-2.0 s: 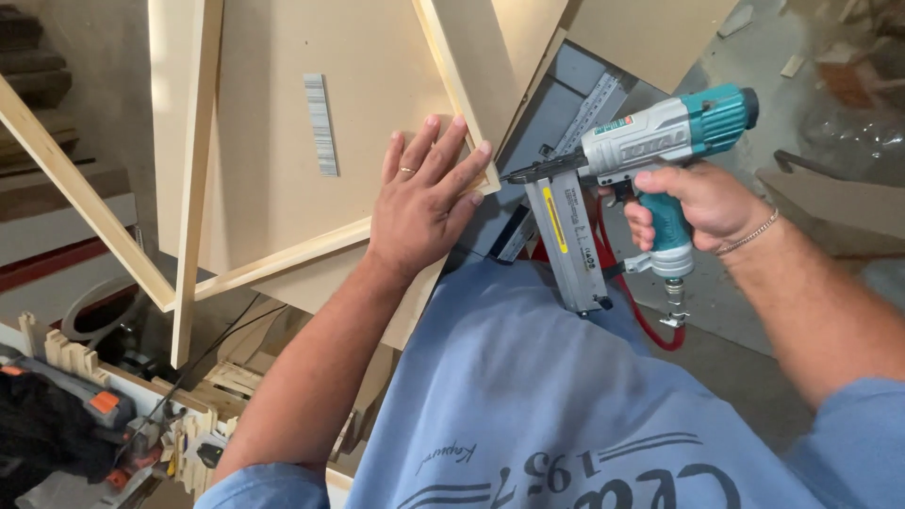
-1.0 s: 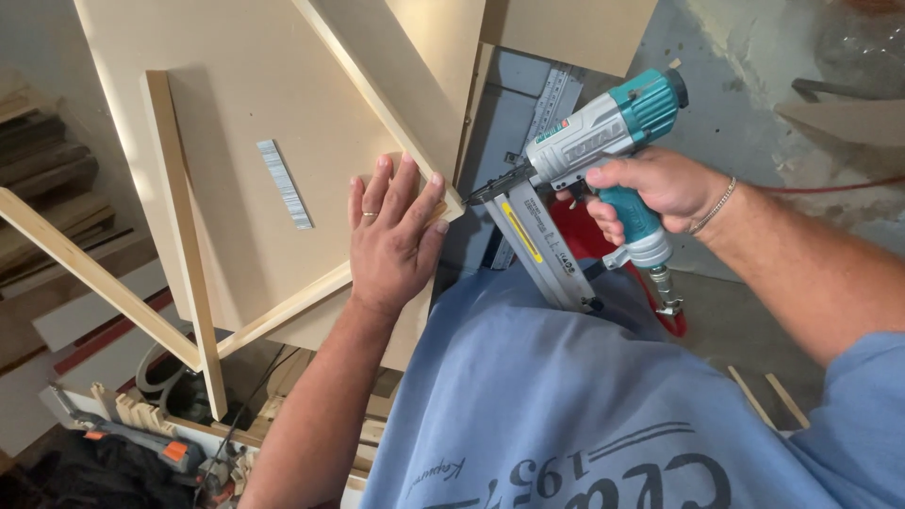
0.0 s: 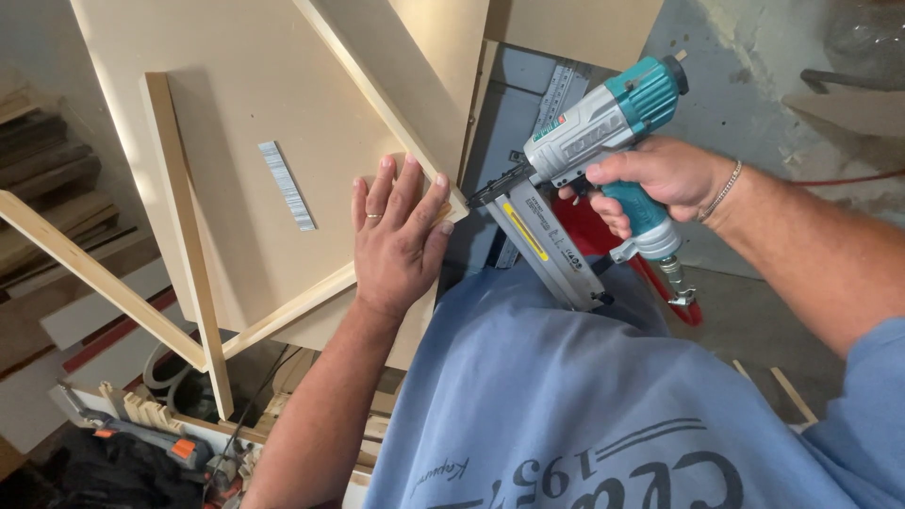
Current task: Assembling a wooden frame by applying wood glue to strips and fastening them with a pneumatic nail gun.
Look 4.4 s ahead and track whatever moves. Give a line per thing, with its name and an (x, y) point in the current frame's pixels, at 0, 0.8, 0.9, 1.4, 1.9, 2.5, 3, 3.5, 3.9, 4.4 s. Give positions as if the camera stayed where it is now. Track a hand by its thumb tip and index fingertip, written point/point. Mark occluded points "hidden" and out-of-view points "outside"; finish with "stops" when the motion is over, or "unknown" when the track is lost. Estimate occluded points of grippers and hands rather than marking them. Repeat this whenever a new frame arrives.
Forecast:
teal and silver pneumatic nail gun: (597, 160) (596, 155) (595, 156) (594, 156) (593, 153) outside outside outside stops
three-sided wooden frame: (330, 287) (338, 280) (338, 281) (338, 281) (339, 281) (312, 299) (298, 301) (297, 302) (307, 311) (316, 311)
right hand: (583, 169)/(615, 202) (586, 164)/(614, 201) (586, 164)/(614, 202) (584, 167)/(615, 202) (583, 164)/(615, 199) (732, 62)/outside outside (488, 220)/(488, 195) (476, 206)/(476, 205) (474, 200)/(498, 187)

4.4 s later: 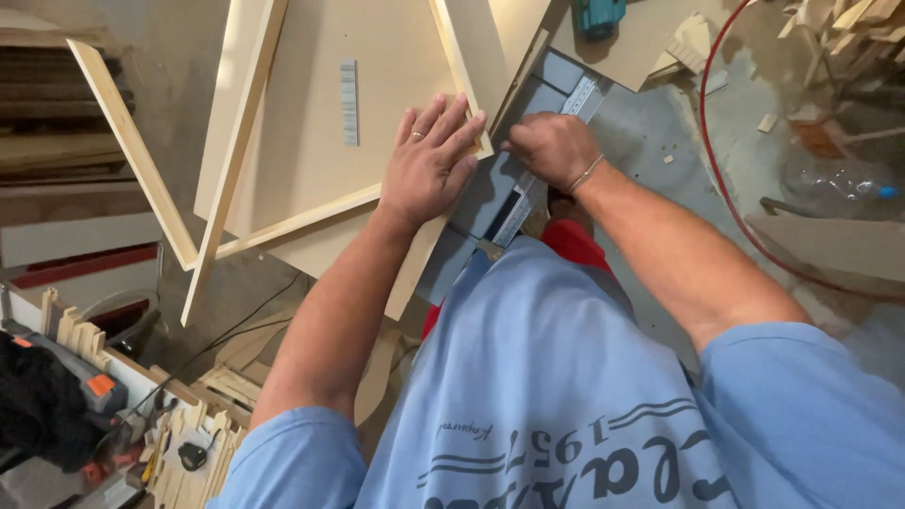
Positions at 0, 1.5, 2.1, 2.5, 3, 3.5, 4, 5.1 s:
three-sided wooden frame: (339, 205) (379, 204) (375, 206) (375, 205) (340, 211) (357, 201) (336, 213) (335, 219)
long mitered wooden strip: (236, 148) (236, 148) (236, 148) (236, 148) (236, 148) (236, 148) (246, 178) (227, 241)
left hand: (478, 163)/(484, 121) (472, 161)/(480, 118) (469, 162)/(477, 116) (469, 163)/(476, 116) (481, 165)/(473, 114) (314, 190)/(269, 172) (250, 212)/(223, 206) (242, 245)/(247, 254)
right hand: (503, 147)/(522, 147) (490, 158)/(514, 152) (487, 168)/(508, 152) (499, 150)/(512, 144) (475, 151)/(498, 167) (485, 144)/(507, 160) (479, 148)/(500, 164) (483, 152)/(504, 166)

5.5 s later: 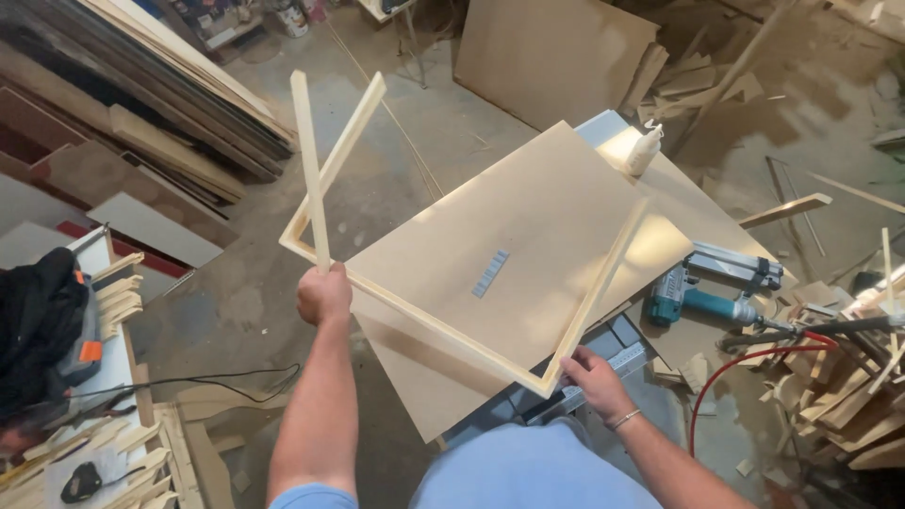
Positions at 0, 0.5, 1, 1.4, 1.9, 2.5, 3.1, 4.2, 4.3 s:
three-sided wooden frame: (413, 314) (420, 258) (464, 285) (455, 287) (459, 278) (452, 288) (423, 244) (433, 223) (437, 218)
long mitered wooden strip: (322, 254) (419, 140) (497, 185) (466, 259) (384, 363) (379, 371) (348, 325) (441, 323) (460, 321)
left hand: (335, 268)/(334, 276) (407, 171)/(405, 179) (482, 203)/(471, 213) (440, 298)/(418, 312) (400, 415)/(400, 409) (405, 420)/(404, 412) (370, 365)/(371, 358) (392, 353)/(390, 338) (415, 349)/(416, 333)
right hand: (563, 359)/(557, 356) (615, 404)/(597, 393) (605, 475)/(588, 456) (600, 465)/(579, 445) (641, 467)/(600, 462) (600, 474)/(588, 459) (485, 445)/(489, 432) (462, 374)/(469, 362) (473, 372)/(482, 357)

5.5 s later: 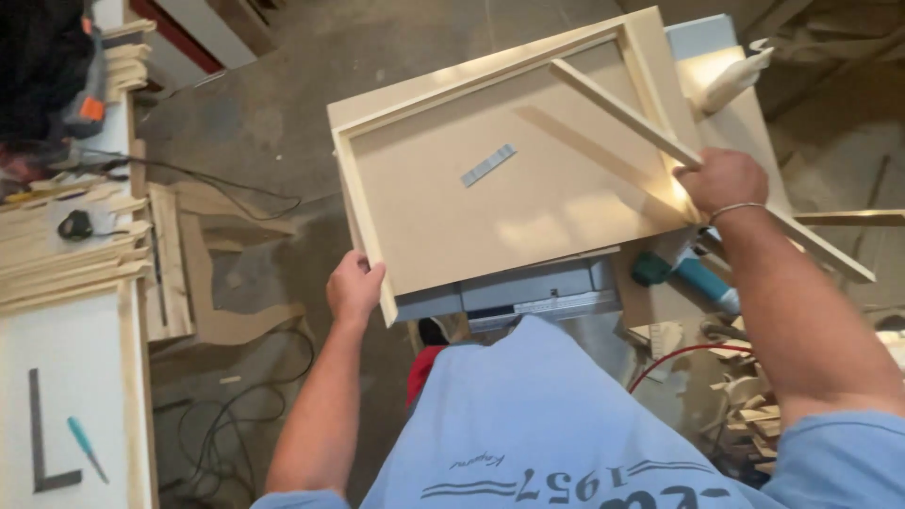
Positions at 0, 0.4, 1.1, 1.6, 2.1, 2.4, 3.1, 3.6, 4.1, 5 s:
three-sided wooden frame: (481, 75) (482, 60) (447, 69) (368, 90) (388, 83) (446, 63) (474, 54) (438, 58) (426, 73) (422, 78)
long mitered wooden strip: (711, 170) (707, 135) (558, 253) (534, 239) (531, 236) (548, 237) (564, 231) (552, 253) (538, 263) (518, 260)
left hand: (377, 267)/(370, 267) (383, 249)/(377, 249) (379, 248)/(362, 234) (380, 271)/(378, 247) (382, 319)/(391, 268) (382, 317)/(395, 269) (386, 276)/(393, 260) (392, 281)/(385, 268) (393, 288)/(391, 280) (399, 288)/(398, 285)
right hand: (679, 170)/(696, 170) (683, 136)/(682, 140) (522, 274)/(525, 267) (505, 255)/(508, 250) (460, 274)/(478, 272) (436, 284)/(443, 301) (449, 293)/(452, 299) (459, 317)/(463, 318) (465, 304)/(469, 305) (453, 292)/(460, 291)

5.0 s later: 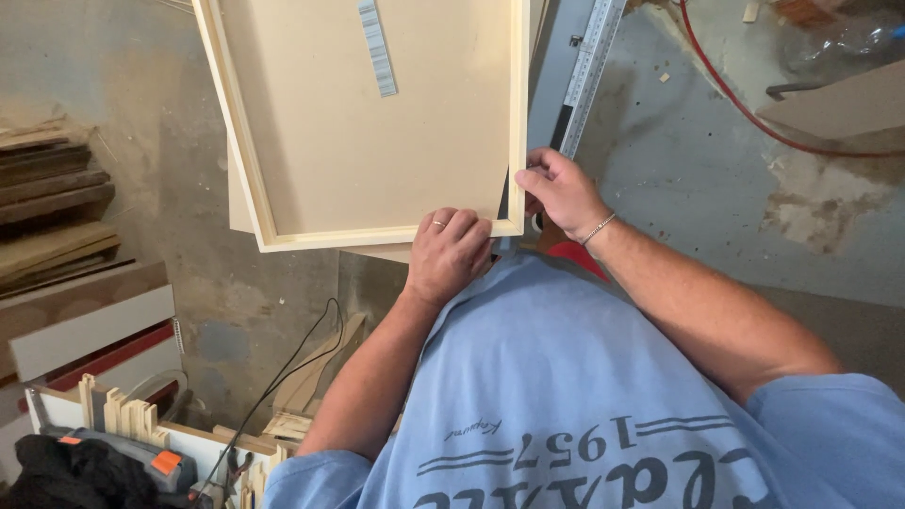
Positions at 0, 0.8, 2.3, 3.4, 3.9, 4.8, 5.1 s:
three-sided wooden frame: (223, 78) (219, 80) (232, 109) (226, 124) (230, 135) stops
long mitered wooden strip: (519, 68) (509, 66) (507, 99) (502, 109) (501, 115) stops
left hand: (489, 234)/(484, 233) (489, 234)/(483, 236) (505, 228)/(515, 180) stops
right hand: (518, 173)/(519, 165) (513, 180)/(513, 169) (513, 232)/(524, 194) (507, 223)/(509, 193) (503, 221)/(508, 196) (515, 197)/(522, 194) (510, 198)/(515, 202)

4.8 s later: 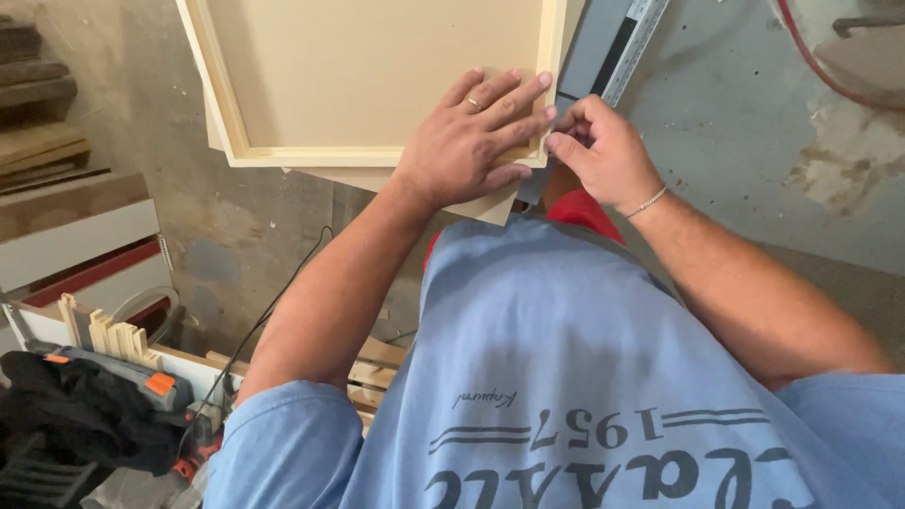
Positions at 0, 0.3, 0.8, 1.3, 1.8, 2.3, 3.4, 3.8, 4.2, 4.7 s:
three-sided wooden frame: (195, 28) (192, 27) (188, 16) outside outside outside outside outside outside outside
long mitered wooden strip: (552, 28) (550, 28) (553, 19) outside outside outside outside outside outside outside
left hand: (529, 172)/(554, 112) (531, 170)/(552, 112) (530, 173)/(552, 112) (465, 163)/(476, 157) (470, 133)/(484, 129) (493, 100)/(486, 97) (546, 99)/(579, 20) (555, 96)/(576, 20) (559, 91)/(575, 21) (564, 89)/(578, 22)
right hand: (552, 136)/(561, 133) (546, 136)/(550, 141) (544, 134)/(547, 141) (543, 135)/(551, 121) (556, 101)/(562, 89) (567, 60)/(574, 53) (562, 60)/(578, 58) (563, 63)/(580, 61) (554, 109)/(586, 104) (566, 87)/(593, 105)

